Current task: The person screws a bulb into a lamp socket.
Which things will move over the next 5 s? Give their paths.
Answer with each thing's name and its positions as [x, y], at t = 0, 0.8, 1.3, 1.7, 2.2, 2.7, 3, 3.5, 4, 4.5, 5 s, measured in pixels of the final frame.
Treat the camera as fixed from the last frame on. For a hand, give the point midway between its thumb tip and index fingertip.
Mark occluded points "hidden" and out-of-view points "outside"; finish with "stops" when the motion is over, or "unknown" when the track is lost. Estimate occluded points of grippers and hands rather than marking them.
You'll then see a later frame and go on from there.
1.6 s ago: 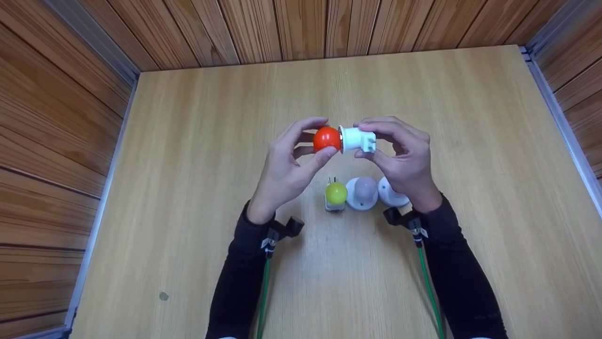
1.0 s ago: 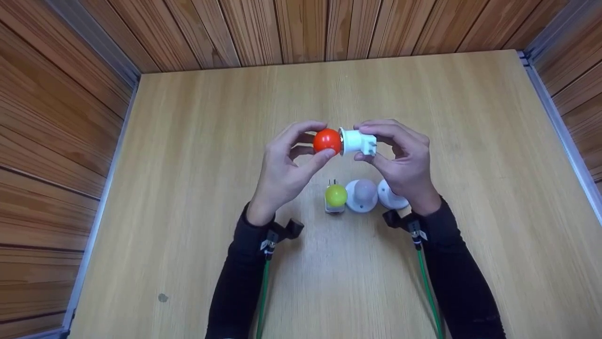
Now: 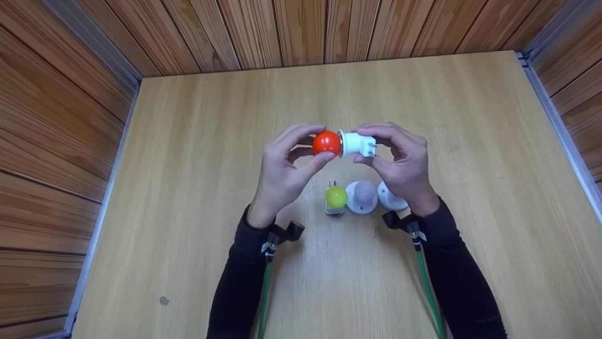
red light bulb: [327, 144] [328, 144] [324, 142] [321, 143] [318, 145] [323, 149] [323, 150] [364, 144] [414, 141] [430, 153] [428, 175]
white plug-in lamp socket: [357, 144] [358, 143] [353, 140] [349, 138] [345, 139] [350, 140] [350, 139] [376, 132] [414, 155] [422, 166] [420, 184]
left hand: [333, 143] [335, 144] [331, 140] [326, 140] [323, 140] [326, 144] [327, 145] [320, 142] [309, 143] [298, 148] [298, 151]
right hand: [360, 144] [360, 144] [367, 136] [365, 140] [351, 144] [347, 145] [346, 144] [372, 142] [414, 146] [427, 161] [427, 184]

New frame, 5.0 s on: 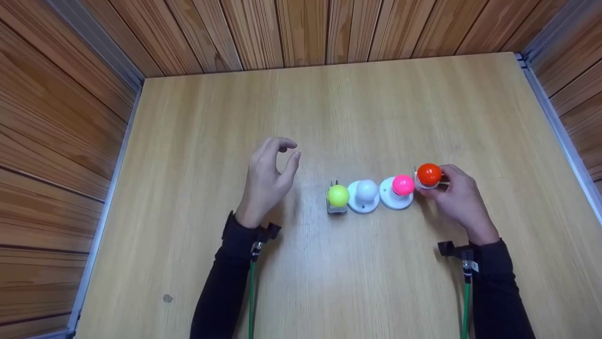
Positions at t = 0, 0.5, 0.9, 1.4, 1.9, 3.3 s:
red light bulb: [429, 174] [425, 185] [420, 186] [419, 186] [420, 185] [398, 186]
white plug-in lamp socket: [421, 184] [415, 193] [410, 194] [409, 193] [409, 193] [389, 194]
yellow bulb in plug-in socket: [338, 198] [334, 199] [329, 199] [329, 200] [329, 198] [307, 189]
white bulb on round base: [364, 195] [360, 194] [354, 194] [354, 193] [354, 193] [333, 189]
pink bulb on round base: [399, 190] [394, 190] [389, 190] [389, 190] [389, 190] [369, 188]
left hand: [301, 150] [296, 150] [293, 153] [316, 191] [329, 205] [307, 195]
right hand: [428, 183] [422, 194] [415, 195] [416, 195] [416, 194] [398, 195]

